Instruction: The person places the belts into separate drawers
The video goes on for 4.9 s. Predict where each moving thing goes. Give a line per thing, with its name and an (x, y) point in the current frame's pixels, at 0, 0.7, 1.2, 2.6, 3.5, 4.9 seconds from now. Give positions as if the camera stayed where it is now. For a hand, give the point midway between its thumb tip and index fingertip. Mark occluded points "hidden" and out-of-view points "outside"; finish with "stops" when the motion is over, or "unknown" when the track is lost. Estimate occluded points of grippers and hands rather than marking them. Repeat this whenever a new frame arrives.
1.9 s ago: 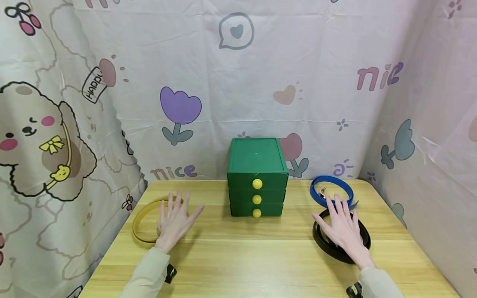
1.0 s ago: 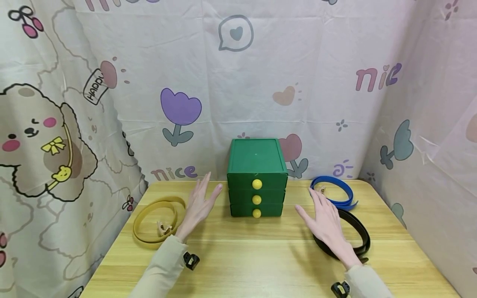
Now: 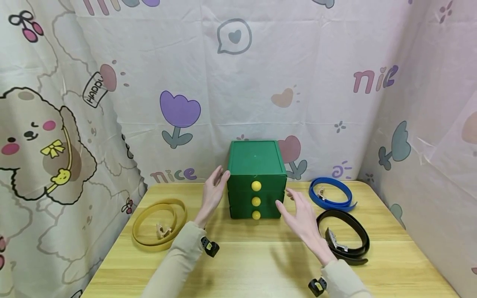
right hand: (277, 197) (261, 195) (255, 192) (250, 187) (250, 188) (251, 198)

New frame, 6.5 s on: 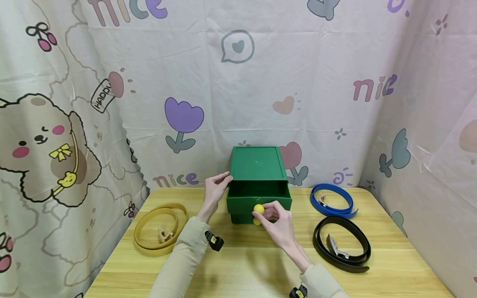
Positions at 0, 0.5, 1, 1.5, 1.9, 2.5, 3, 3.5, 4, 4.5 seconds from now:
green top drawer with yellow knob: (259, 203) (259, 206) (260, 209) (260, 211) (260, 214) (260, 217) (260, 220) (260, 222) (261, 224) (260, 226)
right hand: (253, 214) (254, 218) (254, 221) (253, 225) (254, 228) (255, 233) (255, 235) (254, 239) (254, 243) (254, 244)

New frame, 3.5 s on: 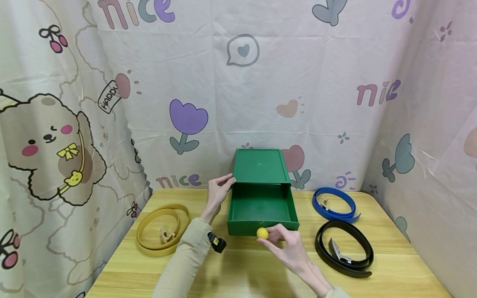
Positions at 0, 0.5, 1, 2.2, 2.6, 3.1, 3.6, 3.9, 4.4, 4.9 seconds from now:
right hand: (257, 241) (257, 244) (257, 246) (291, 247) (318, 240) (337, 248) (340, 261) (337, 265) (333, 262) (337, 266)

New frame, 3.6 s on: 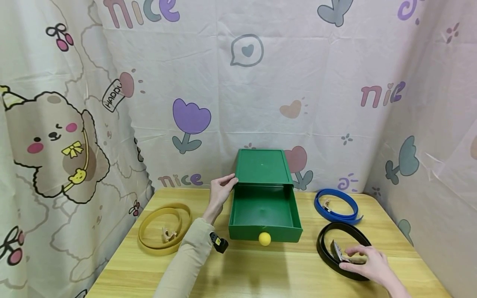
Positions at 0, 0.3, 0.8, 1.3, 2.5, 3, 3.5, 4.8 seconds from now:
right hand: (342, 263) (339, 267) (335, 264) (339, 267) (341, 267) (340, 265) (343, 267) (352, 265)

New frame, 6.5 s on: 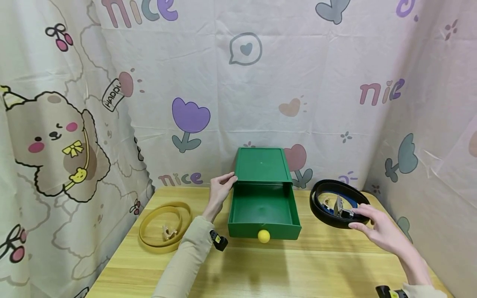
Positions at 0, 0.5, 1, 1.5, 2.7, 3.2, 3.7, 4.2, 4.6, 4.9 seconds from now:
coiled black belt: (340, 204) (331, 194) (321, 187) (306, 190) (274, 199) (271, 206) (267, 207) stops
right hand: (348, 221) (340, 209) (331, 205) (317, 206) (285, 215) (281, 220) (277, 218) (273, 212) stops

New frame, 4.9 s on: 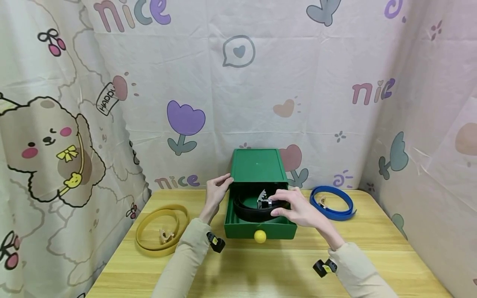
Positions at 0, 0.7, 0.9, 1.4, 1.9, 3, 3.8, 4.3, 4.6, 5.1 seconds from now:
right hand: (265, 210) (264, 214) (264, 215) (264, 217) (264, 218) (263, 220) (264, 212) (266, 206) (267, 208) (266, 217)

